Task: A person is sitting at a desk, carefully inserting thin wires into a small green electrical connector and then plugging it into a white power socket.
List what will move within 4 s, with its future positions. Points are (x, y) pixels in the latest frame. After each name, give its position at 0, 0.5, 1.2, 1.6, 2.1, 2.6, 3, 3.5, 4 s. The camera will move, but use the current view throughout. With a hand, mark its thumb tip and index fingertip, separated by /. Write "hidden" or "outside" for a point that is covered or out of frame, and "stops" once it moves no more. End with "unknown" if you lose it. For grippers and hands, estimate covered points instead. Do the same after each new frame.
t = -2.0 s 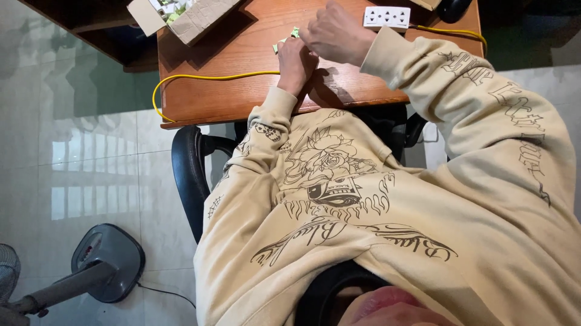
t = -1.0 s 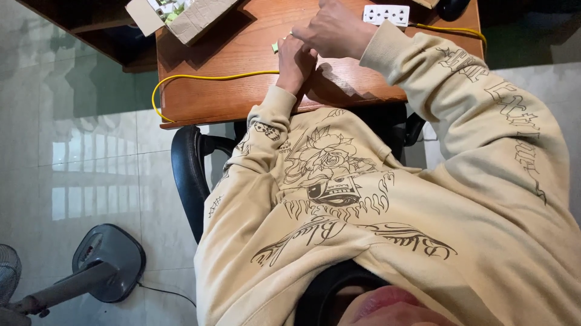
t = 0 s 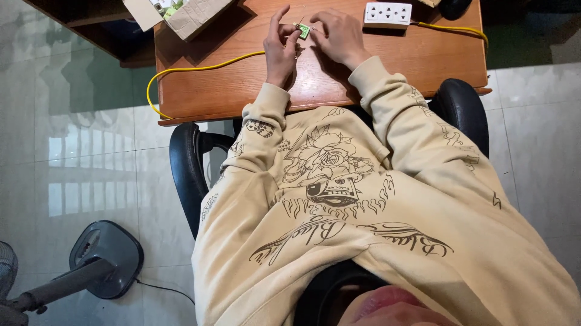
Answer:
left hand: (298, 30)/(289, 5) (301, 28)/(284, 6) (295, 25)/(294, 23) (290, 23)/(289, 20) (278, 20)/(278, 22) (274, 18)/(273, 16) (288, 26)/(288, 22) (301, 32)/(300, 25) (303, 32)/(299, 25)
right hand: (311, 29)/(314, 20) (298, 26)/(297, 23) (293, 23)/(299, 26) (292, 19)/(297, 27) (339, 18)/(332, 18) (288, 59)/(294, 50) (314, 38)/(306, 32) (321, 30)/(305, 23) (311, 27)/(308, 21)

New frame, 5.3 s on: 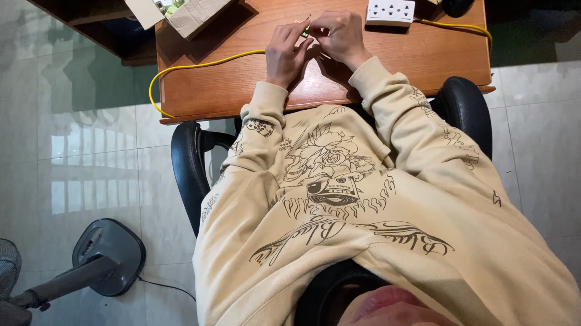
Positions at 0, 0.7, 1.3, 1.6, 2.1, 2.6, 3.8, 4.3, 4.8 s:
left hand: (313, 38)/(308, 21) (310, 39)/(310, 32) (311, 42)/(307, 26) (311, 44)/(308, 29) (310, 44)/(310, 37) (313, 44)/(312, 40) (312, 46)/(310, 41) (310, 46)/(308, 46) (307, 49)/(302, 53)
right hand: (316, 28)/(305, 26) (309, 29)/(312, 25) (310, 28)/(309, 24) (306, 30)/(305, 22) (320, 36)/(311, 22) (340, 29)/(339, 18) (320, 35)/(311, 37) (312, 34)/(315, 37) (294, 34)/(312, 32)

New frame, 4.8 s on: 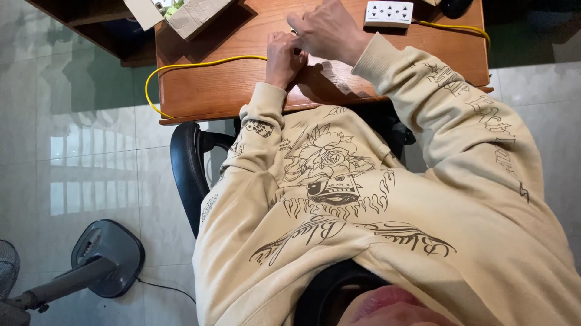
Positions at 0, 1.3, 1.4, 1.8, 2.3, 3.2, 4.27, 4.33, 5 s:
right hand: (291, 32)/(308, 30) (300, 39)/(305, 28) (292, 37)/(310, 30) (293, 36)/(303, 34) (298, 38)/(305, 40) (296, 35)/(299, 32) (293, 42)/(306, 30) (294, 39)/(304, 30) (299, 30)/(301, 27)

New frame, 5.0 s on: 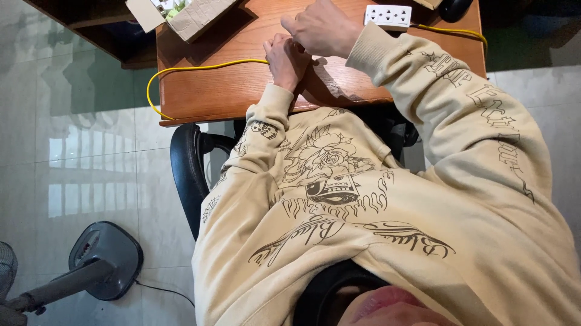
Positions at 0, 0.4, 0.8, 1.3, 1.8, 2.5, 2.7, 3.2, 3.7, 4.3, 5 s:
green plug cover: hidden hidden hidden hidden hidden (281, 33) (288, 21) stops
orange-handled screwdriver: hidden hidden (310, 25) (327, 15) (331, 8) (331, 8) (331, 8) (331, 8) (331, 8) (331, 8) hidden
left hand: (312, 52)/(301, 56) (300, 51)/(298, 58) (312, 50)/(304, 45) (298, 45)/(297, 34) (299, 34)/(299, 16) (288, 41)/(285, 20) (287, 29)/(292, 11) (314, 45)/(298, 18) (308, 45)/(304, 29) (306, 42)/(305, 38) (305, 44)/(305, 43)
right hand: (299, 33)/(301, 30) (299, 34)/(304, 33) (312, 25)/(321, 23) (331, 27)/(329, 21) (312, 31)/(314, 26) (319, 18)/(312, 20) (334, 25)/(318, 23) (297, 43)/(310, 26) (308, 29)/(310, 32) (314, 30)/(309, 33) (309, 22)/(307, 27)

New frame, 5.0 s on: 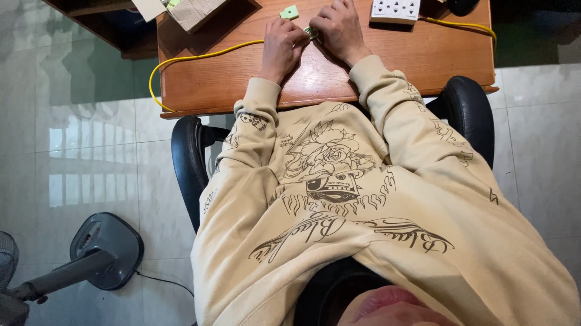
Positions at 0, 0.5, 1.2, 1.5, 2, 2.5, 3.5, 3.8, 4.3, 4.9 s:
green plug cover: (290, 13) (290, 13) (290, 13) (290, 13) (290, 13) (290, 13) (290, 11) (305, 27) (308, 29) (310, 34)
left hand: (309, 39)/(308, 38) (310, 39)/(307, 38) (311, 40)/(304, 34) (306, 41)/(303, 39) (303, 39)/(298, 38) (289, 33)/(295, 30) (293, 17)/(281, 12) (311, 35)/(303, 18) (312, 42)/(304, 25) (311, 46)/(303, 30)
right hand: (313, 17)/(311, 22) (315, 28)/(314, 29) (315, 28)/(313, 28) (311, 28)/(311, 29) (313, 27)/(312, 29) (313, 28)/(313, 29) (311, 27)/(311, 27) (317, 24)/(315, 28) (316, 24)/(314, 27) (319, 30)/(309, 11)

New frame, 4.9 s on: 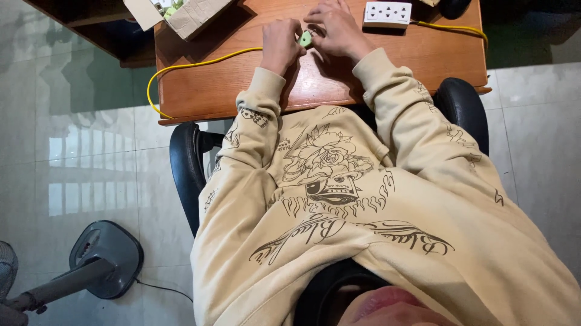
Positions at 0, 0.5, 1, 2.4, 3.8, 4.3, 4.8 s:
green plug body: (306, 41) (302, 48) (295, 37) (299, 32) (328, 26) (321, 29) (317, 30)
green plug cover: (305, 39) (302, 47) (295, 34) (298, 32) (328, 23) (321, 25) (316, 28)
yellow power cable: (200, 63) (201, 66) (199, 66) (200, 73) (214, 75) (211, 72) (209, 73)
left hand: (307, 50)/(298, 35) (300, 52)/(299, 46) (304, 41)/(297, 31) (305, 39)/(302, 34) (314, 23)/(311, 24) (314, 24)/(312, 27) (310, 28)/(313, 30)
right hand: (314, 34)/(303, 17) (311, 43)/(307, 40) (324, 29)/(327, 20) (300, 33)/(305, 33) (326, 25)/(331, 16) (318, 29)/(323, 19) (312, 31)/(319, 21)

